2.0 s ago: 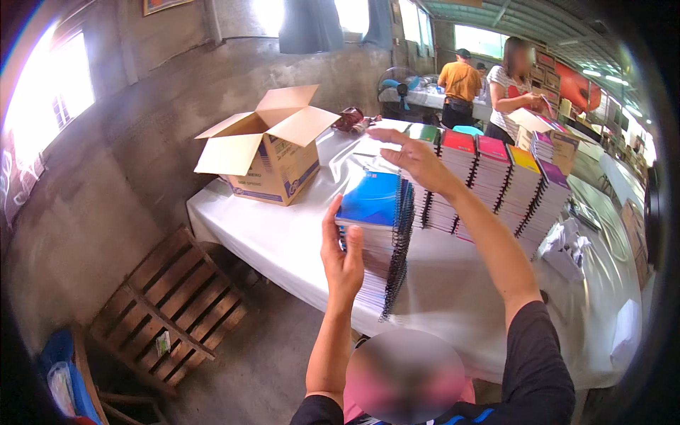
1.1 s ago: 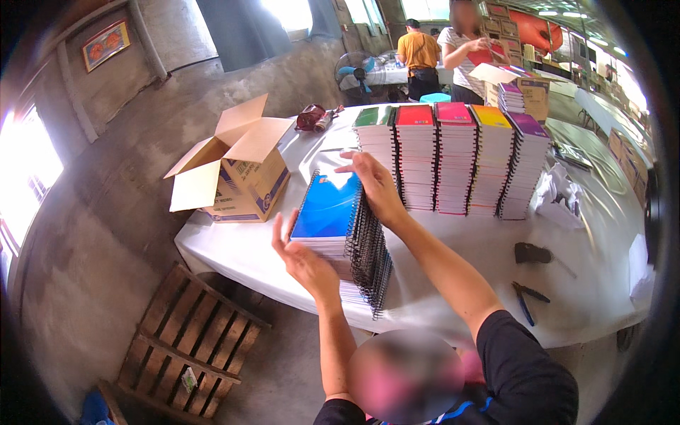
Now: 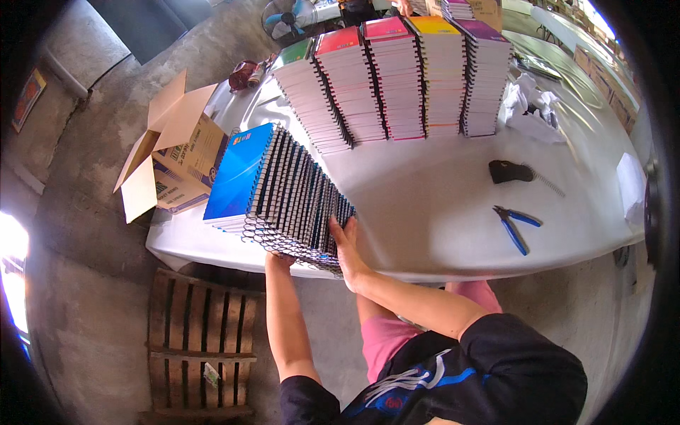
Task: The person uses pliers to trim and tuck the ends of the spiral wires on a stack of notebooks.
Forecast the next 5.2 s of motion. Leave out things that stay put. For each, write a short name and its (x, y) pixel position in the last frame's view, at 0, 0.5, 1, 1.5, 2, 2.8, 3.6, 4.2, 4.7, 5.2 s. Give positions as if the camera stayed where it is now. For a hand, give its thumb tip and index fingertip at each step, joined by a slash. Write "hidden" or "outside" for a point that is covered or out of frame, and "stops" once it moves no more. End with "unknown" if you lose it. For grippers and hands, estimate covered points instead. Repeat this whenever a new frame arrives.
stack of blue spiral notebooks: (280, 197) (298, 203) (308, 217) stops
blue-handled pliers: (513, 224) (513, 224) (513, 224) (513, 224) (513, 224) (507, 221) (372, 293) stops
left hand: (286, 215)/(297, 208) (289, 212)/(298, 202) (297, 221)/(304, 207) (306, 257)/(304, 242) (312, 245)/(315, 230) (352, 291)/(333, 281) (338, 287)/(339, 284) (338, 287)/(336, 282) (341, 290)/(337, 283) (337, 296)/(335, 292)
right hand: (333, 217)/(351, 221) (352, 236)/(363, 230) (381, 269)/(380, 244) (363, 291)/(363, 293) (358, 281)/(360, 293) (507, 228)/(515, 204) (383, 294)/(376, 272) (378, 293)/(381, 278) (380, 291)/(375, 270) (384, 289)/(381, 273)

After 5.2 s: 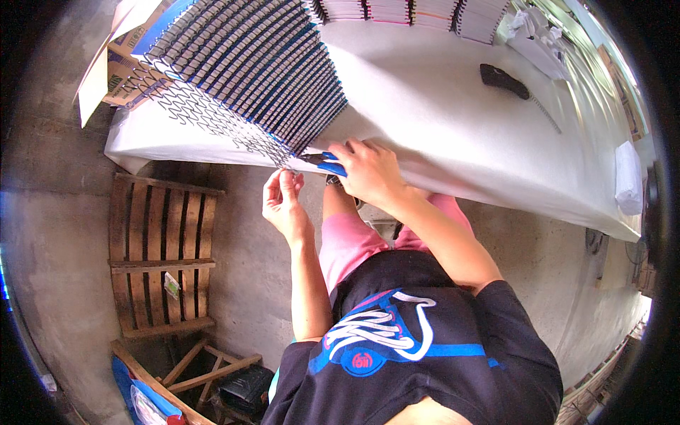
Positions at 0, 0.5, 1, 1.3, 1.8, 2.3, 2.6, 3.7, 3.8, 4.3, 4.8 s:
blue-handled pliers: (325, 161) (319, 158) (329, 158) (320, 157) (333, 158) (317, 153) (328, 154) (314, 145) (312, 144) (320, 143) (314, 147)
bunch of black wire offcuts: hidden hidden hidden hidden (292, 185) (272, 174) (271, 175) hidden hidden (265, 175) (265, 177)
left hand: (284, 174)/(283, 170) (284, 158)/(284, 154) (285, 158)/(284, 156) (285, 160)/(282, 158) (276, 181)/(284, 171) (276, 155)/(274, 148) (277, 154)/(277, 147) (268, 155)/(269, 142) (270, 151)/(267, 143) (271, 150)/(271, 142) (266, 154)/(267, 145)
right hand: (341, 171)/(338, 151) (335, 165)/(326, 140) (341, 167)/(334, 142) (332, 167)/(324, 141) (344, 167)/(335, 140) (331, 165)/(323, 139) (339, 168)/(332, 139) (331, 154)/(322, 124) (328, 156)/(319, 127) (335, 150)/(325, 123) (328, 158)/(320, 133)

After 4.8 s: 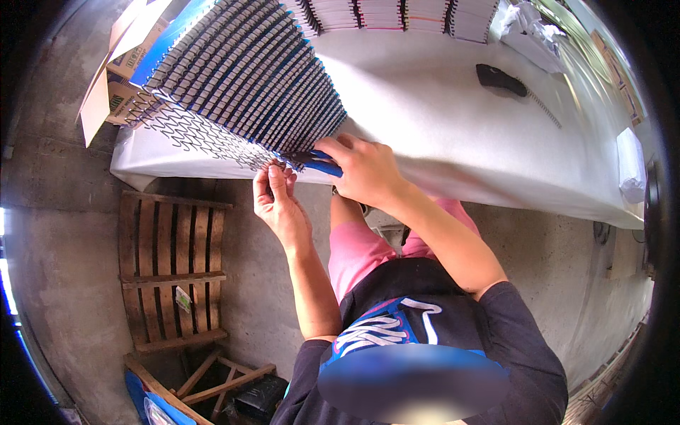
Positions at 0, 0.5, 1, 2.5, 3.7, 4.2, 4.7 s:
blue-handled pliers: (317, 161) (310, 155) (316, 154) (302, 149) (299, 146) (303, 143) (298, 145)
bunch of black wire offcuts: (270, 192) (279, 184) (260, 194) (270, 184) (261, 181) stops
left hand: (270, 170)/(271, 160) (264, 170)/(263, 157) (265, 170)/(263, 163) (258, 169)/(248, 151) (248, 164)/(249, 155) (248, 165)/(245, 158) (242, 162)/(245, 150)
right hand: (332, 171)/(321, 147) (329, 165)/(316, 136) (332, 161)/(321, 132) (321, 158)/(306, 129) (318, 157)/(303, 127) (318, 151)/(304, 119) (312, 154)/(300, 125)

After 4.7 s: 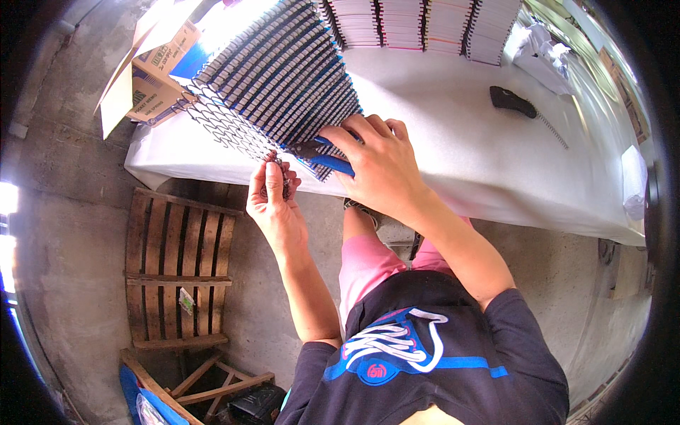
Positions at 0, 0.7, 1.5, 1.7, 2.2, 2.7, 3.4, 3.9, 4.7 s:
blue-handled pliers: (324, 155) (322, 159) (315, 156) (324, 149) (537, 169) (532, 174) (474, 159) (326, 150) (312, 152)
bunch of black wire offcuts: (284, 187) (265, 192) (263, 192) (258, 194) (484, 122) hidden hidden hidden hidden
left hand: (270, 167)/(272, 156) (269, 166)/(268, 155) (269, 164)/(267, 151) (256, 178)/(255, 163) (492, 100)/(495, 100) (549, 27)/(537, 24) (301, 205)/(268, 183) (265, 155)/(255, 145) (262, 160)/(253, 148)
right hand: (337, 165)/(328, 137) (339, 169)/(328, 141) (334, 164)/(321, 138) (339, 159)/(328, 127) (533, 178)/(544, 160) (528, 188)/(545, 163) (466, 170)/(469, 138) (342, 169)/(330, 125) (332, 169)/(323, 131)

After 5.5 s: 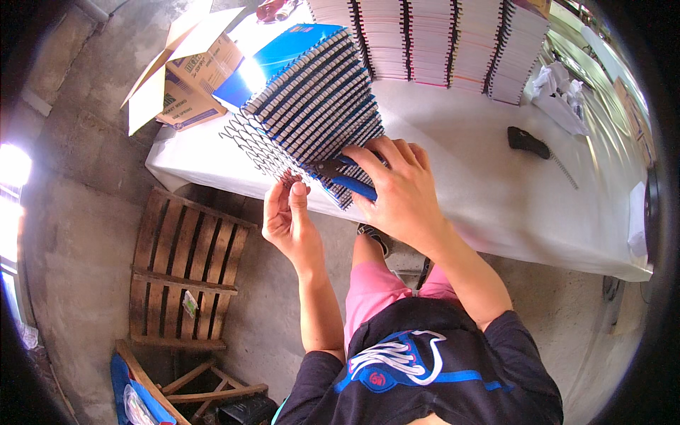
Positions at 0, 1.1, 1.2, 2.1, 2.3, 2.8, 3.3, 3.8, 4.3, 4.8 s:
blue-handled pliers: (342, 175) (342, 178) (343, 177) (337, 172) (339, 175) (336, 168) (337, 172) (348, 168) (333, 163) (334, 166)
bunch of black wire offcuts: hidden (287, 197) (287, 202) hidden hidden hidden hidden (267, 221) (282, 195) (266, 196)
left hand: (296, 185)/(289, 174) (273, 206)/(279, 190) (273, 207)/(281, 193) (277, 166)/(288, 167) (278, 166)/(288, 168) (282, 171)/(286, 167) (288, 172)/(283, 170) (252, 207)/(270, 201) (256, 169)/(264, 144) (265, 166)/(266, 151)
right hand: (358, 192)/(353, 155) (353, 191)/(348, 161) (356, 190)/(350, 159) (361, 187)/(349, 153) (363, 187)/(349, 157) (354, 183)/(344, 144) (358, 182)/(345, 150) (362, 182)/(352, 145) (349, 179)/(338, 138) (356, 182)/(344, 149)

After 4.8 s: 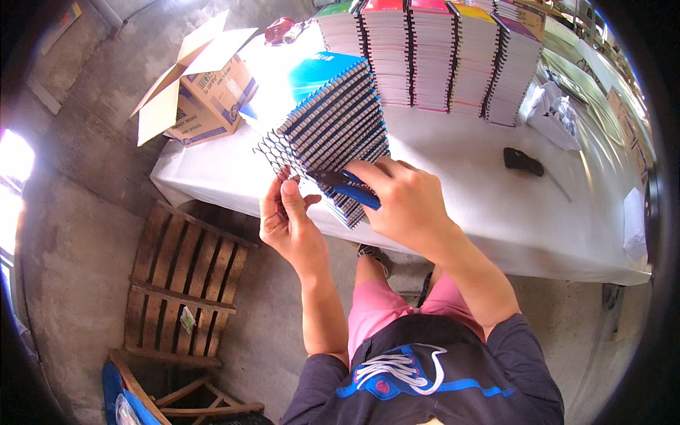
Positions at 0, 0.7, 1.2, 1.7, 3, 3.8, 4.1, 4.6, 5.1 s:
blue-handled pliers: (346, 185) (344, 181) (348, 170) (344, 174) (343, 157) (349, 150) (335, 154) (335, 155) (486, 192)
bunch of black wire offcuts: (283, 210) (284, 211) (285, 211) (279, 199) (275, 198) (276, 192) (271, 192) (270, 192) (435, 226)
left hand: (284, 182)/(284, 168) (283, 194)/(287, 178) (258, 195)/(276, 178) (291, 170)/(285, 155) (246, 179)/(265, 157) (265, 174)/(266, 149) (275, 160)/(279, 144) (270, 165)/(278, 147) (428, 202)/(441, 195)
right hand: (366, 200)/(356, 169) (361, 194)/(352, 164) (365, 188)/(353, 149) (364, 187)/(351, 155) (363, 174)/(351, 134) (360, 170)/(354, 124) (349, 175)/(344, 131) (349, 174)/(342, 138) (485, 207)/(490, 176)

